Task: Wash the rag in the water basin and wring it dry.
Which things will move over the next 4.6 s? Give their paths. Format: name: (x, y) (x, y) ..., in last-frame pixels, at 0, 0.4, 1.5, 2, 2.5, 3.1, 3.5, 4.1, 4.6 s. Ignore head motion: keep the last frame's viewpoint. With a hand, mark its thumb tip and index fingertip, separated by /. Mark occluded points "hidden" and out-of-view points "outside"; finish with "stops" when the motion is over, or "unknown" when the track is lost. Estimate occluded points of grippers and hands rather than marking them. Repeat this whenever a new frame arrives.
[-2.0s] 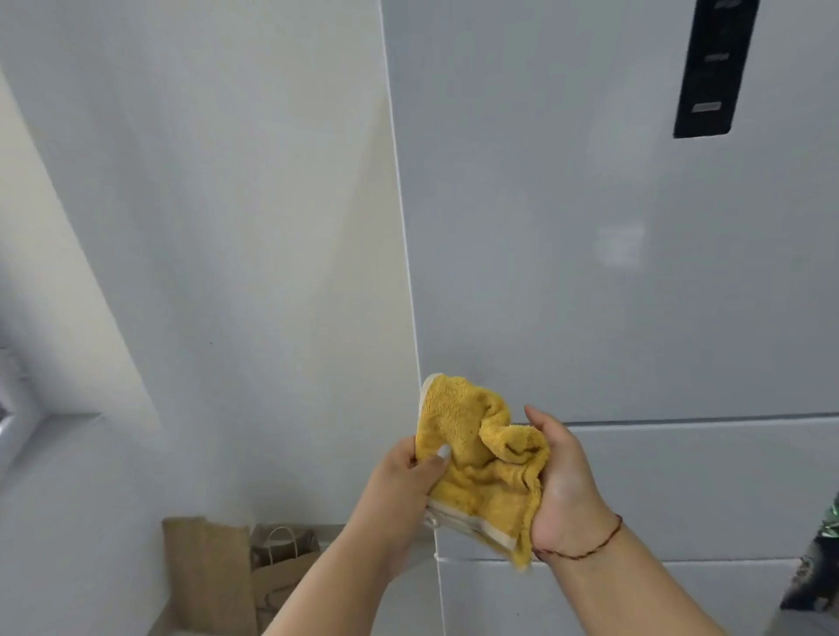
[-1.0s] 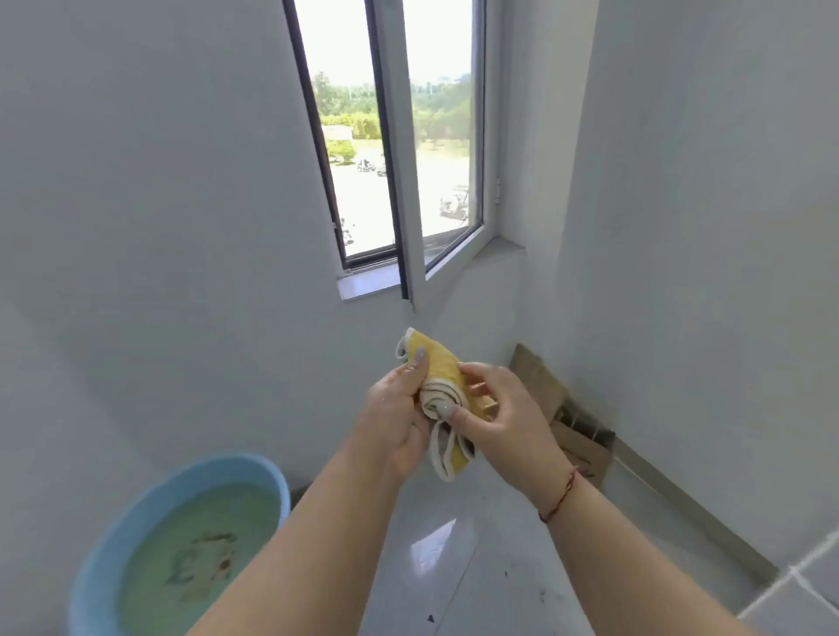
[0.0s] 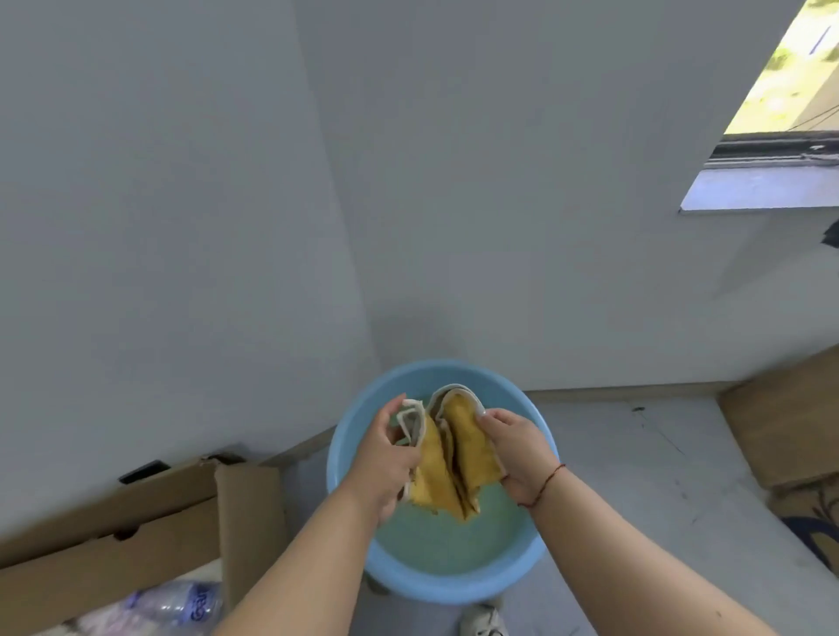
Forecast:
yellow rag with white trim: (450, 455) (435, 458) (426, 462) (397, 444) (422, 460) (437, 421) (444, 418) (442, 419) (436, 459)
left hand: (423, 463)/(411, 401) (413, 493)/(405, 447) (400, 425)/(405, 438) unknown
right hand: (475, 414)/(468, 428) (484, 454)/(470, 422) (436, 422)/(443, 434) (379, 448)/(395, 458) (445, 426)/(458, 443) (454, 407)/(441, 410) (437, 422)/(423, 428) unknown

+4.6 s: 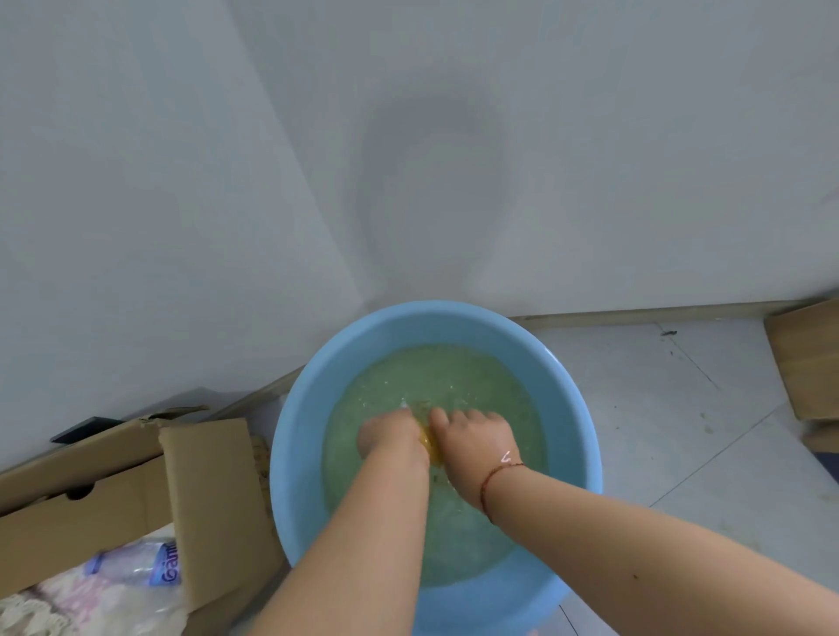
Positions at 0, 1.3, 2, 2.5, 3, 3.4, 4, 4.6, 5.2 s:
yellow rag with white trim: (427, 443) (438, 449) (437, 447) (438, 430) (532, 491) outside (665, 389) (515, 294) (469, 418)
left hand: (407, 402)/(403, 411) (422, 408)/(427, 413) (411, 422)/(419, 420) (434, 393)/(430, 391) (509, 588)/(522, 476) outside/(675, 452) (534, 141)/(534, 227) (133, 71)/(155, 232) (331, 370)/(372, 325)
right hand: (452, 472)/(441, 431) (436, 452)/(439, 436) (446, 459)/(442, 434) (467, 438)/(467, 439) (581, 439)/(578, 327) unknown

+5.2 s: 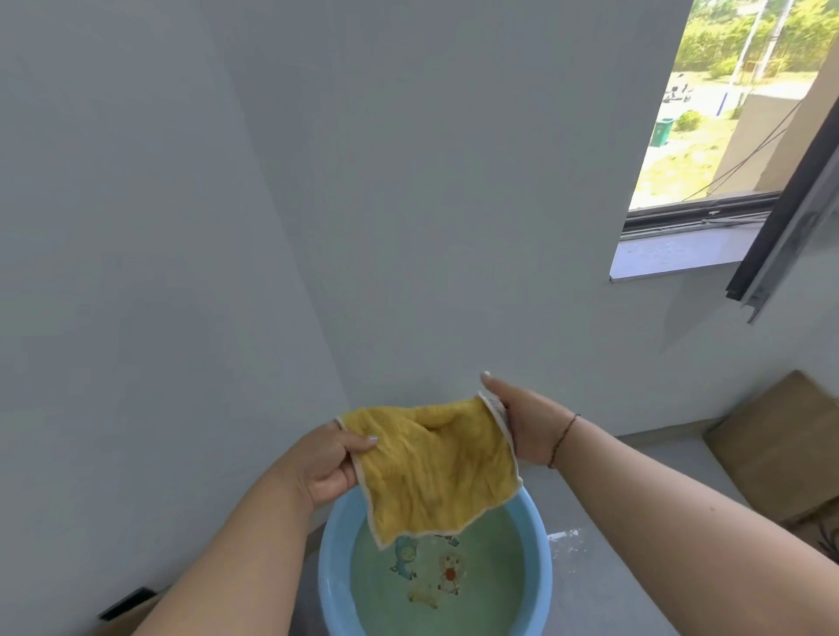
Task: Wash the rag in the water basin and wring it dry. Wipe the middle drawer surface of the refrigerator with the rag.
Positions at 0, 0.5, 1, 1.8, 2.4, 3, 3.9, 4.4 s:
yellow rag with white trim: (433, 466) (424, 431) (420, 370) (533, 413) hidden hidden hidden hidden
left hand: (376, 449)/(390, 431) (354, 416)/(348, 401) (335, 355)/(328, 363) (536, 370)/(525, 353) outside unknown
right hand: (471, 385)/(469, 414) (485, 373)/(488, 369) (502, 329)/(509, 336) (629, 334)/(588, 369) unknown

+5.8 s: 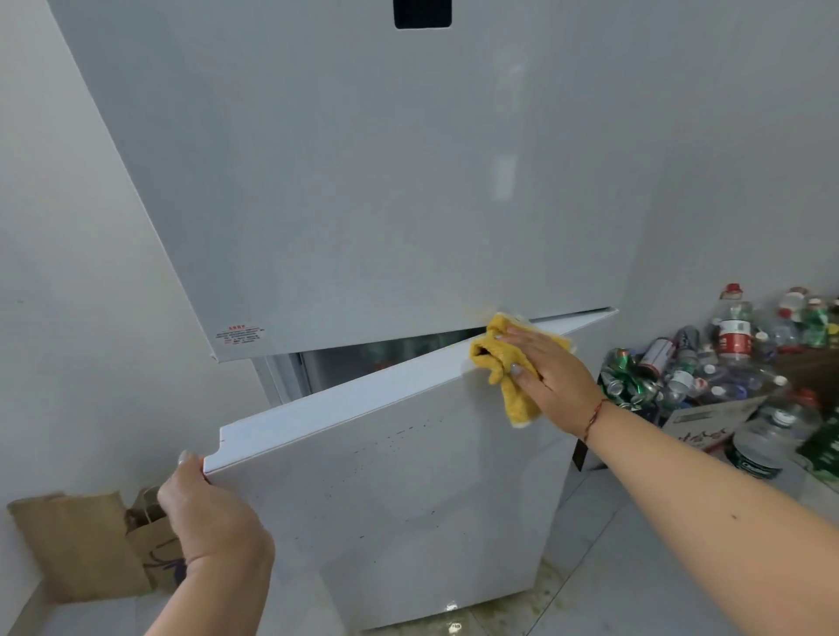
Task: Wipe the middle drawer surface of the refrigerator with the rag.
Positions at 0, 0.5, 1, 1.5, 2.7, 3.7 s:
yellow rag with white trim: (511, 361) (551, 342) (459, 361) (290, 381) (514, 351) (498, 363)
white refrigerator middle door: (426, 459) (423, 420) (440, 395) (422, 396) stops
left hand: (187, 452)/(207, 457) (187, 396)/(226, 399) (181, 372)/(238, 357) (163, 371)/(227, 371) (322, 408)/(327, 395) (384, 392)/(383, 374)
right hand: (509, 359)/(495, 337) (553, 344)/(560, 318) (427, 369)/(467, 336) (273, 410)/(265, 366) (497, 360)/(517, 326) (480, 351)/(523, 357)

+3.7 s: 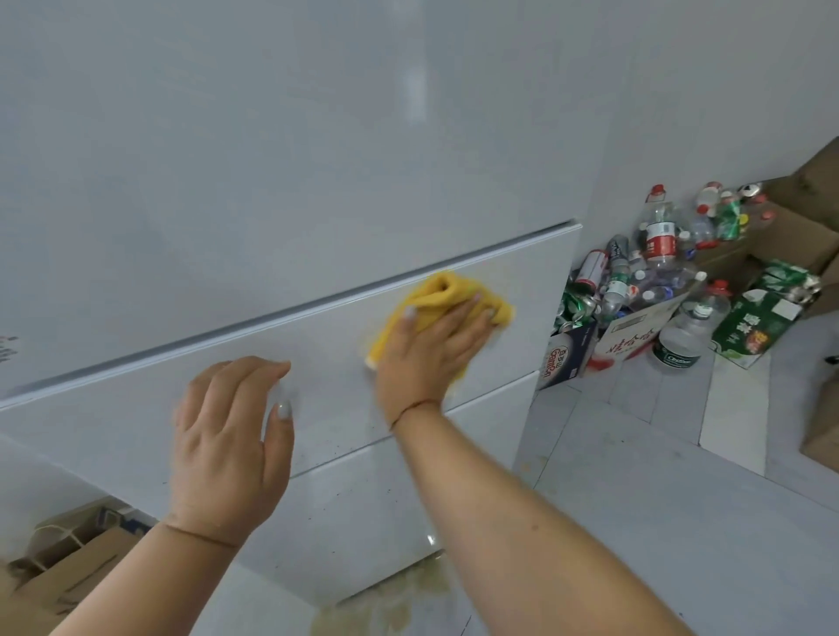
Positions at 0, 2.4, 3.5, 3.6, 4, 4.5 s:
yellow rag with white trim: (439, 315) (437, 396) (320, 484) (324, 494) (359, 520) (347, 536)
left hand: (274, 394)/(273, 363) (163, 539)/(181, 548) (272, 520)/(278, 499) (262, 553)/(298, 498) (322, 551)/(318, 540) (317, 563)/(337, 550)
right hand: (412, 304)/(470, 300) (463, 385)/(433, 365) (390, 465)/(369, 474) (398, 446)/(381, 450) (392, 445)/(365, 442) (386, 498)/(355, 459)

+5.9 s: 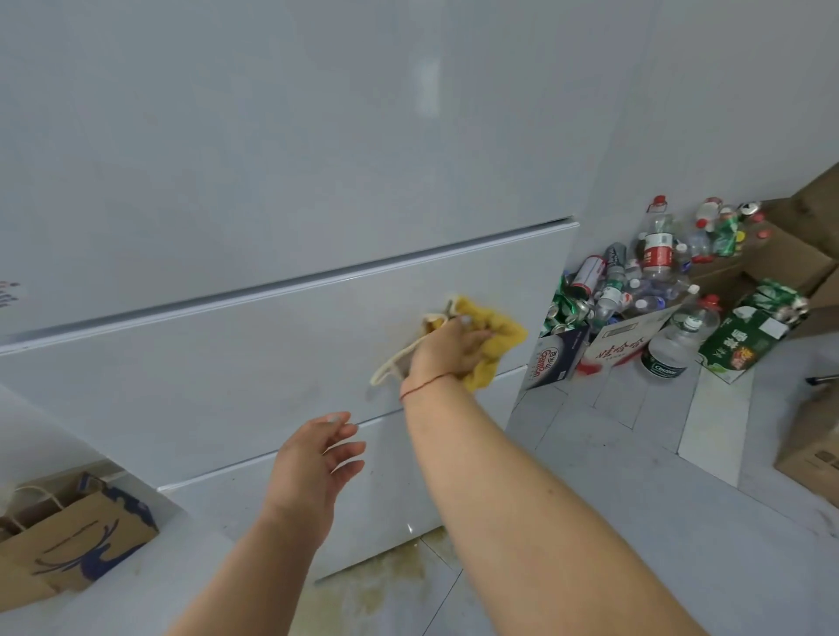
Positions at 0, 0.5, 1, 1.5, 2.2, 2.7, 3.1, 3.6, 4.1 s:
yellow rag with white trim: (475, 338) (551, 296) (301, 319) (121, 422) (417, 367) (537, 340) (376, 400) (142, 464) (55, 521)
left hand: (340, 420)/(350, 417) (325, 442)/(336, 435) (163, 466)/(181, 459) (38, 496)/(73, 491) (242, 465)/(264, 469) (188, 505)/(216, 510) (135, 536)/(165, 541) (31, 594)/(71, 592) outside/(45, 561)
right hand: (469, 314)/(488, 326) (557, 276)/(562, 276) (238, 372)/(260, 320) (166, 450)/(129, 431) (428, 384)/(394, 373) (523, 335)/(538, 327) (364, 375)/(375, 386) (166, 427)/(146, 429) (151, 448)/(55, 462)

